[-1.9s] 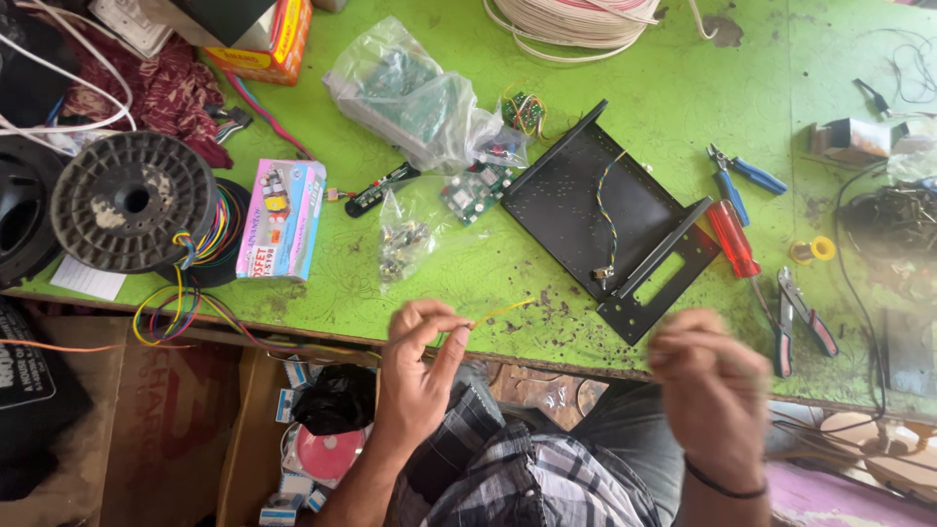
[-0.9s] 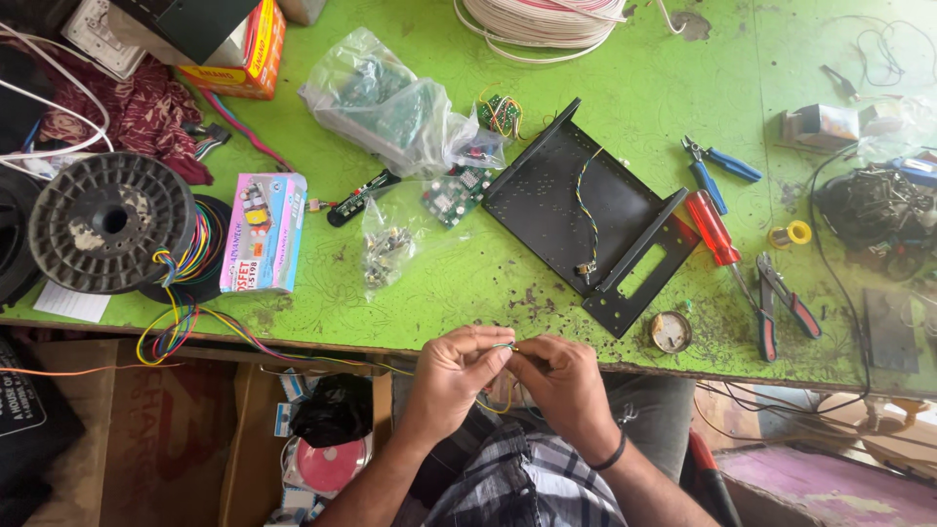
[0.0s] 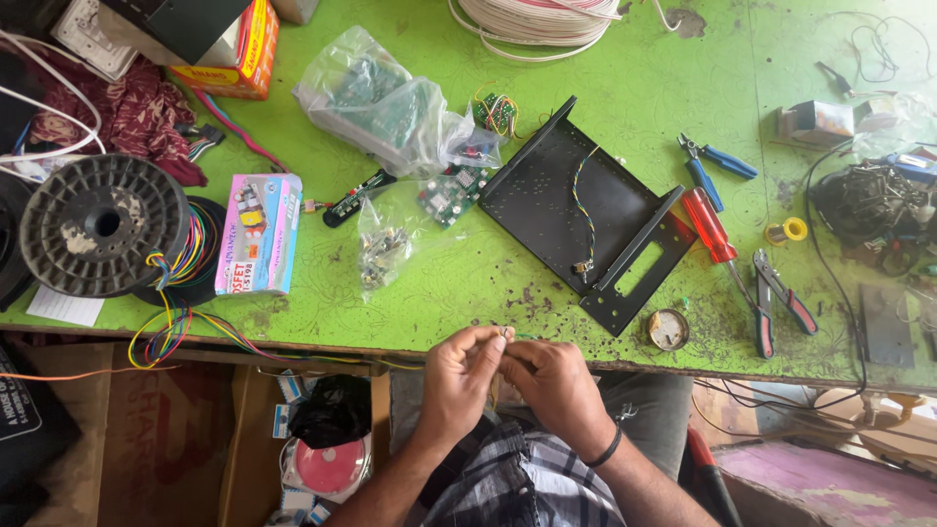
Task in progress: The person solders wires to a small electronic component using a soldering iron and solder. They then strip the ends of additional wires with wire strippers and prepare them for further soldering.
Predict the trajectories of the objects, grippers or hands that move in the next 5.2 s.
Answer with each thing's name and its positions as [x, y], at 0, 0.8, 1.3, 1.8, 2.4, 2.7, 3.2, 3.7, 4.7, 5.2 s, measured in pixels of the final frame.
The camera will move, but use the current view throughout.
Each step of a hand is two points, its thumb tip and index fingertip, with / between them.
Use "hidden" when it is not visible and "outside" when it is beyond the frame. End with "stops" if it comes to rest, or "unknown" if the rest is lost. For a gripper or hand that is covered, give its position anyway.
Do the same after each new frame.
thin yellow, green and blue wires: [505, 348] [516, 365] [516, 373] [530, 380] [631, 345] [612, 362] [579, 327] [582, 279] [579, 225] [657, 265]
left hand: [501, 341]/[511, 335] [513, 355]/[523, 347] [514, 359]/[524, 352] [490, 350]/[473, 312] [208, 250]/[164, 235] [621, 392]/[612, 332] [590, 349]/[583, 300] [501, 315]/[491, 272] [573, 182]/[562, 184] [549, 295]/[562, 294]
right hand: [499, 365]/[501, 359] [526, 358]/[523, 339] [526, 359]/[520, 337] [573, 352]/[566, 357] [736, 332]/[722, 325] [641, 346]/[642, 343] [594, 303]/[595, 305] [678, 226]/[666, 236] [598, 268]/[601, 265] [711, 246]/[692, 248]

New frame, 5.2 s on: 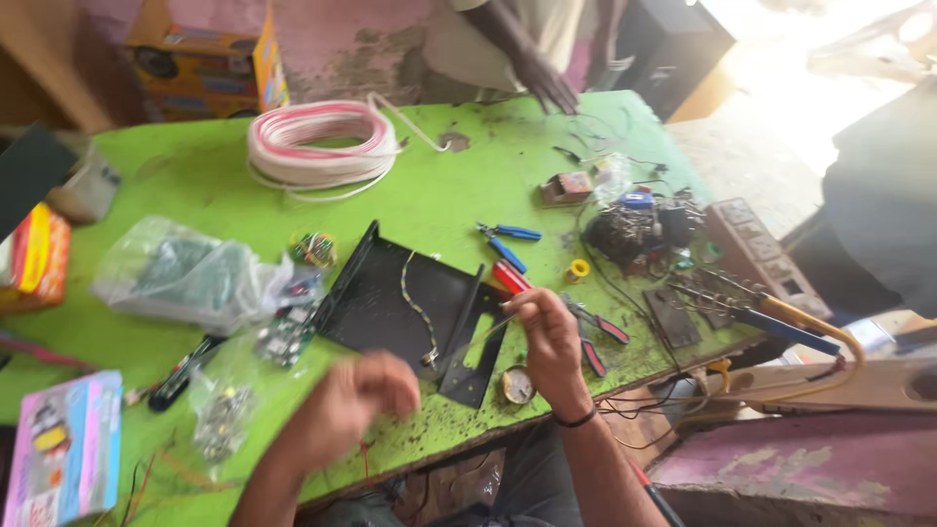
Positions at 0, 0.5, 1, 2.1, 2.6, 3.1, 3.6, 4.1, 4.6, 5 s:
thin yellow, green and blue wires: [480, 337] [396, 358] [399, 348] [444, 353] [464, 390] [466, 395] [467, 397] [358, 339] [385, 486] [467, 472]
blue-handled wire cutters: [502, 240] [499, 239] [487, 226] [533, 411] [480, 453] [474, 453] [474, 456] [528, 248] [507, 241] [507, 241]
left hand: [399, 397]/[410, 392] [380, 417]/[386, 402] [382, 404]/[388, 386] [424, 421]/[442, 398] [435, 462]/[454, 434] [433, 468]/[452, 440] [433, 468]/[452, 441] [363, 418]/[363, 390] [370, 464]/[375, 439] [459, 454]/[474, 449]
right hand: [512, 308]/[501, 313] [484, 249]/[509, 216] [488, 237]/[487, 206] [528, 440]/[512, 394] [465, 484]/[460, 435] [460, 484]/[453, 448] [457, 481]/[456, 454] [510, 267]/[526, 250] [497, 365]/[493, 329] [483, 483]/[473, 472]

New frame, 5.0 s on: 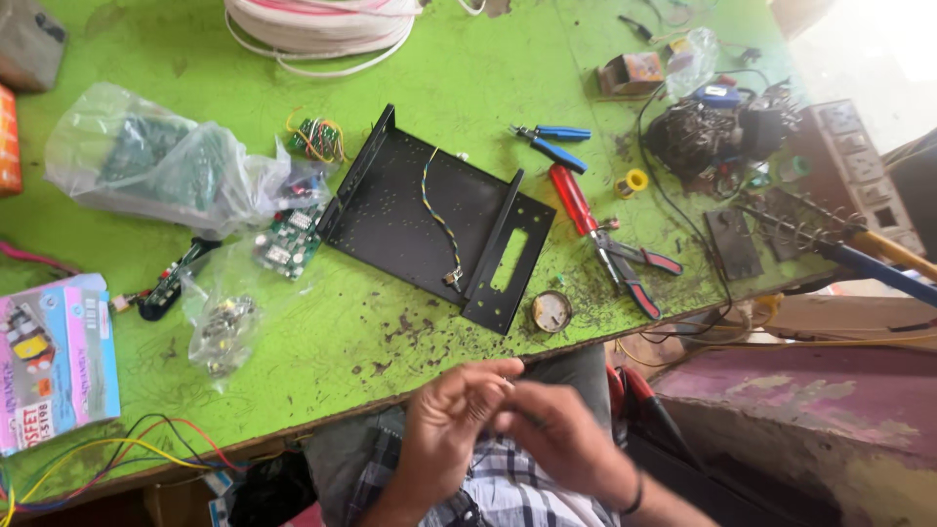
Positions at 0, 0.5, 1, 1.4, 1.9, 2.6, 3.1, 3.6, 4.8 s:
thin yellow, green and blue wires: [495, 403] hidden hidden hidden hidden hidden hidden hidden [467, 369]
wire stripper with black and pink handles: [630, 268] [626, 259] [676, 274] [517, 359] [573, 351] outside outside [526, 372] [500, 381]
left hand: [489, 386]/[505, 381] [475, 360]/[477, 350] [462, 353]/[452, 341] [488, 353]/[484, 352] [479, 373]/[472, 360] [473, 368]/[473, 365] [457, 358]/[449, 347] [462, 355]/[463, 342] [473, 369]/[468, 369]
right hand: [512, 413]/[500, 400] [626, 277]/[646, 235] [632, 284]/[626, 286] [485, 371]/[490, 372] [575, 336]/[558, 325] outside outside [518, 382]/[523, 357] [511, 404]/[501, 364]

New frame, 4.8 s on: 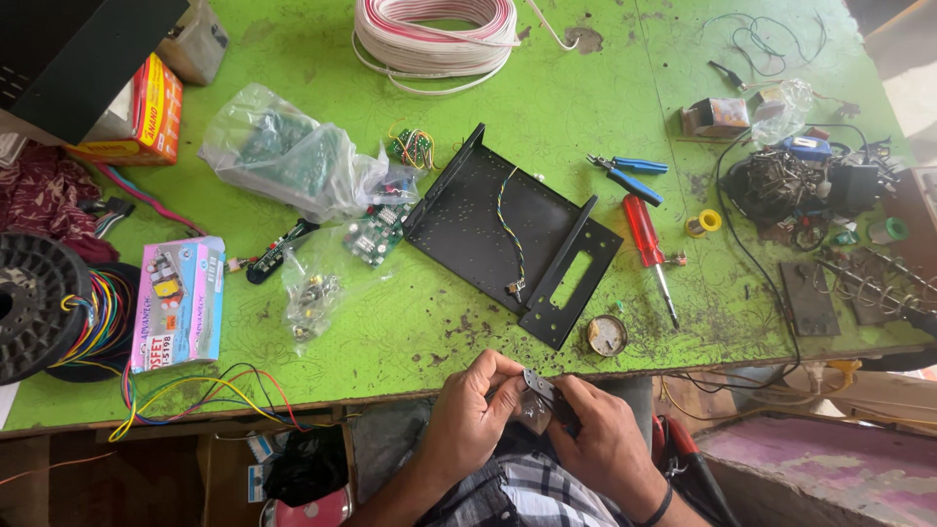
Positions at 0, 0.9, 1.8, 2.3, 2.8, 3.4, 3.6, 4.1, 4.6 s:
thin yellow, green and blue wires: [518, 378] [494, 452] [492, 386] [493, 387] [495, 386] [494, 384] [497, 382] [497, 386] [466, 450]
wire stripper with black and pink handles: [548, 397] [548, 385] [540, 394] [525, 404] [526, 409] [524, 409] [525, 407] [527, 411] [536, 396]
left hand: [524, 378]/[519, 378] [504, 394]/[509, 395] [493, 390]/[495, 391] [499, 391]/[499, 388] [501, 392]/[502, 393] [497, 389]/[498, 392] [500, 389]/[502, 391] [501, 392]/[501, 394] [487, 389]/[491, 396]
right hand: [554, 421]/[550, 380] [522, 405]/[523, 399] [519, 411]/[529, 382] [512, 429]/[523, 384] [526, 432]/[523, 397] [517, 430]/[515, 396] [519, 428]/[517, 388] [524, 433]/[521, 395] [520, 430]/[511, 417]

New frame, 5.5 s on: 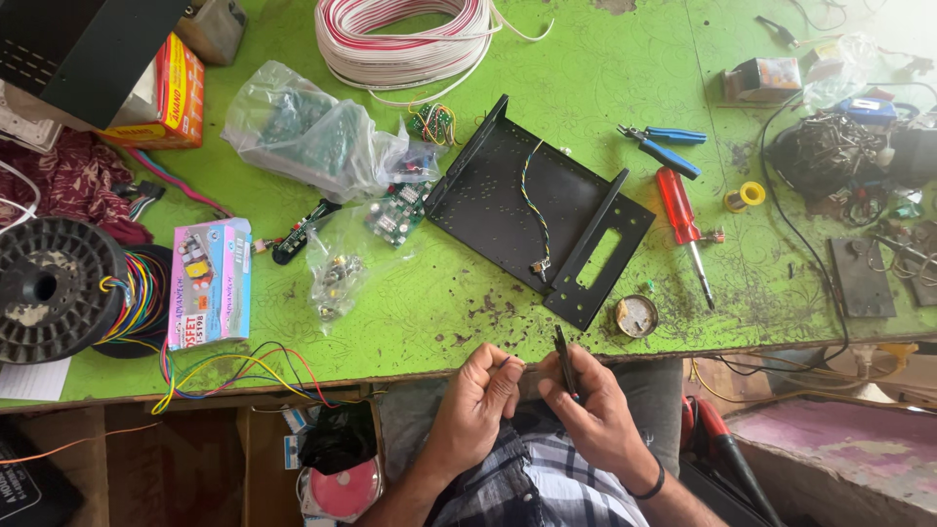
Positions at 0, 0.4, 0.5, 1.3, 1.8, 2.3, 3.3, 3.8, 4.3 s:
thin yellow, green and blue wires: [520, 367] [525, 375] [523, 379] [500, 416] [500, 419] [500, 413] [507, 365] [515, 406] [523, 354]
wire stripper with black and pink handles: [565, 366] [559, 361] [559, 358] [537, 381] [536, 385] [535, 385] [698, 320] [740, 253] [740, 253]
small round flux tin: [634, 316] [634, 316] [634, 316] [634, 316] [634, 316] [634, 316] [634, 316] [634, 316] [657, 323]
left hand: [519, 367]/[522, 377] [527, 380]/[531, 385] [528, 381]/[529, 383] [507, 363]/[515, 367] [509, 366]/[515, 371] [509, 365]/[515, 372] [504, 362]/[515, 369] [518, 357]/[529, 353] [527, 354]/[532, 356]
right hand: [544, 382]/[547, 375] [537, 380]/[540, 377] [538, 380]/[540, 377] [534, 399]/[539, 360] [536, 409]/[534, 364] [533, 406]/[531, 370] [663, 324]/[673, 316] [690, 294]/[715, 271] [619, 336]/[663, 289]

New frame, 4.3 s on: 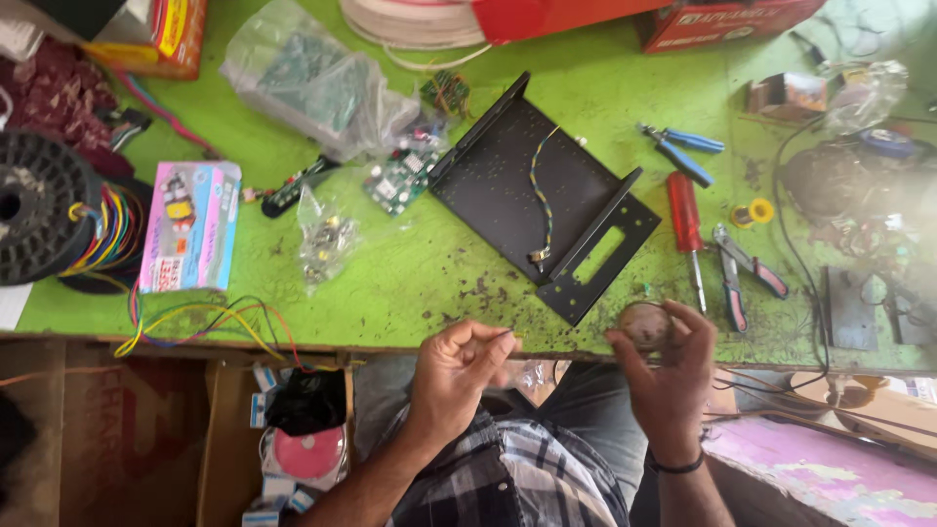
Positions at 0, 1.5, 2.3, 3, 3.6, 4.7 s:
thin yellow, green and blue wires: [505, 343] [498, 352] [483, 388] [475, 248] [430, 302] [426, 251]
small round flux tin: [644, 328] [533, 334] [515, 348] [632, 256] [622, 262] [622, 262]
small component with twisted wires: [543, 201] [543, 201] [543, 201] [539, 198] [455, 216] [438, 241]
left hand: [509, 343]/[514, 345] [488, 351]/[486, 357] [495, 353]/[496, 361] [472, 252]/[470, 264] [441, 277]/[435, 287] [447, 253]/[445, 244]
right hand: [603, 336]/[654, 295] [519, 355]/[545, 310] [519, 365]/[525, 333] [530, 272]/[558, 246] [482, 276]/[482, 245] [475, 297]/[480, 267]

